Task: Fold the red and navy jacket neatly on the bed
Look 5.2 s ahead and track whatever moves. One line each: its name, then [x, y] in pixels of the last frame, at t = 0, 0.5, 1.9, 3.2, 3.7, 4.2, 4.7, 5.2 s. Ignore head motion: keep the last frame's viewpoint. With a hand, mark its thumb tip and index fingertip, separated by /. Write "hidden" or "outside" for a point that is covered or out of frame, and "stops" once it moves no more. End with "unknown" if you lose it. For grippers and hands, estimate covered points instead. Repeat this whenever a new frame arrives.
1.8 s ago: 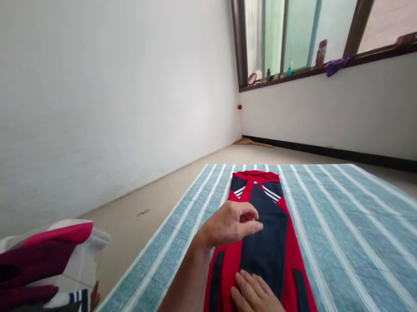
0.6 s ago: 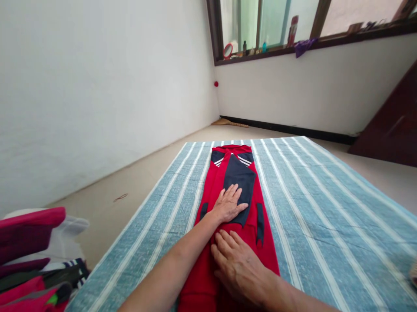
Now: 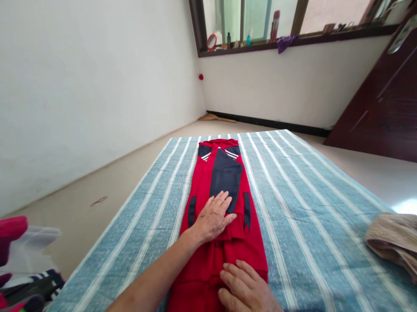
left hand: [234, 216]/[231, 199] [236, 228]/[241, 219] [246, 247]/[249, 233] [241, 240]/[250, 231] stops
right hand: [227, 301]/[221, 294] [255, 256]/[244, 248] [254, 233]/[254, 243] [252, 235]/[251, 241] [254, 239]/[251, 244] [250, 240]/[248, 243] [248, 240]/[253, 242] [250, 244]/[249, 248]

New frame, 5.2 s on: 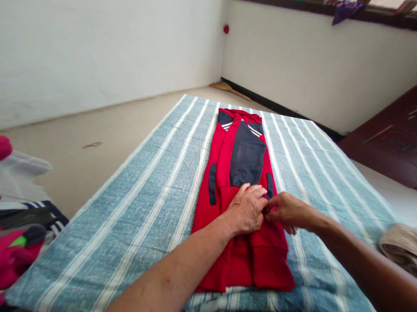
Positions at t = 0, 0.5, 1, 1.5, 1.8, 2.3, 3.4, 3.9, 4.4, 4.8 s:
left hand: [262, 215]/[267, 209] [262, 214]/[268, 207] [262, 214]/[269, 207] [262, 213]/[269, 206] [261, 213]/[269, 207] [258, 210]/[268, 205] [264, 207]/[264, 210] [263, 205]/[265, 208] [262, 205]/[265, 209] [263, 210]/[265, 210]
right hand: [269, 219]/[267, 223] [267, 218]/[276, 220] [267, 218]/[277, 218] [267, 219]/[277, 218] [269, 212]/[274, 218] [270, 206]/[273, 212] [279, 212]/[280, 218] [276, 220]/[270, 212] [274, 221]/[268, 212] [272, 226]/[266, 215]

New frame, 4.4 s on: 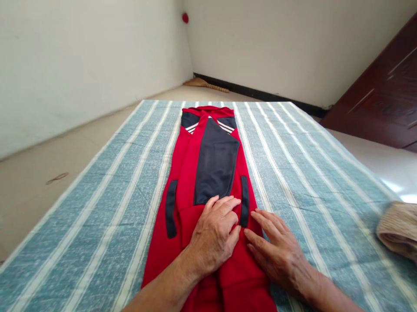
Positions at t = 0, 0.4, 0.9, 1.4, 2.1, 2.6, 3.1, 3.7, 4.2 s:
left hand: [236, 225]/[241, 229] [238, 231]/[240, 231] [230, 221]/[241, 218] [228, 224]/[242, 220] [228, 224]/[241, 220] [232, 227]/[242, 221] [228, 212]/[240, 210] [227, 211]/[239, 208] [225, 201]/[227, 186]
right hand: [254, 242]/[245, 233] [251, 252]/[241, 239] [255, 272]/[244, 264] [250, 275]/[240, 268] [248, 273]/[239, 266] [248, 275]/[240, 268] [242, 270]/[236, 262] [227, 255]/[227, 250] [227, 254]/[228, 252]

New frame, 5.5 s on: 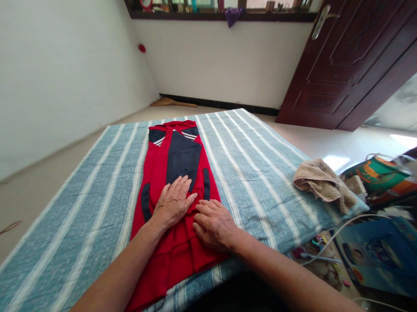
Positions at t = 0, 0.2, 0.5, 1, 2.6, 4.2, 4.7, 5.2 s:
right hand: [193, 224]/[195, 224] [198, 230]/[198, 229] [273, 276]/[271, 284] [295, 260]/[291, 243] [299, 257]/[296, 241] [300, 237]/[302, 233] [308, 257]/[301, 242] [299, 255]/[299, 248]

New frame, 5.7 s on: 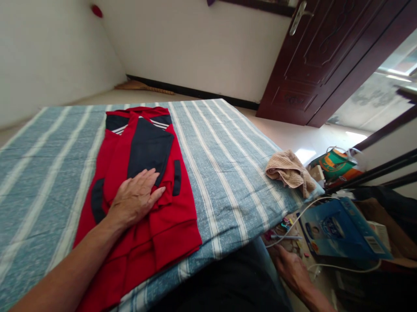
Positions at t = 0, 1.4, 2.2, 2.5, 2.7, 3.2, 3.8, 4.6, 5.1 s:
left hand: [160, 189]/[157, 175] [154, 190]/[158, 177] [141, 202]/[138, 185] [141, 203]/[137, 185] [141, 203]/[138, 186] [136, 200]/[131, 184] [113, 218]/[111, 198] [123, 219]/[122, 199] [70, 213]/[77, 198]
right hand: [277, 255]/[270, 248] [156, 181]/[155, 186] [149, 187]/[148, 187] [146, 196]/[146, 199] [147, 195]/[146, 198] [144, 196]/[143, 199] [128, 211]/[117, 210] [134, 227]/[119, 211] [137, 226]/[124, 211]

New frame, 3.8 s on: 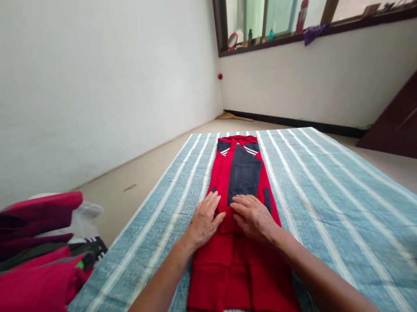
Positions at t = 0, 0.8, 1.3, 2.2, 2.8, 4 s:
left hand: [222, 213]/[222, 197] [225, 216]/[226, 200] [206, 199]/[209, 190] [215, 207]/[216, 197] [213, 207]/[214, 196] [209, 206]/[211, 196]
right hand: [235, 214]/[229, 210] [232, 228]/[225, 209] stops

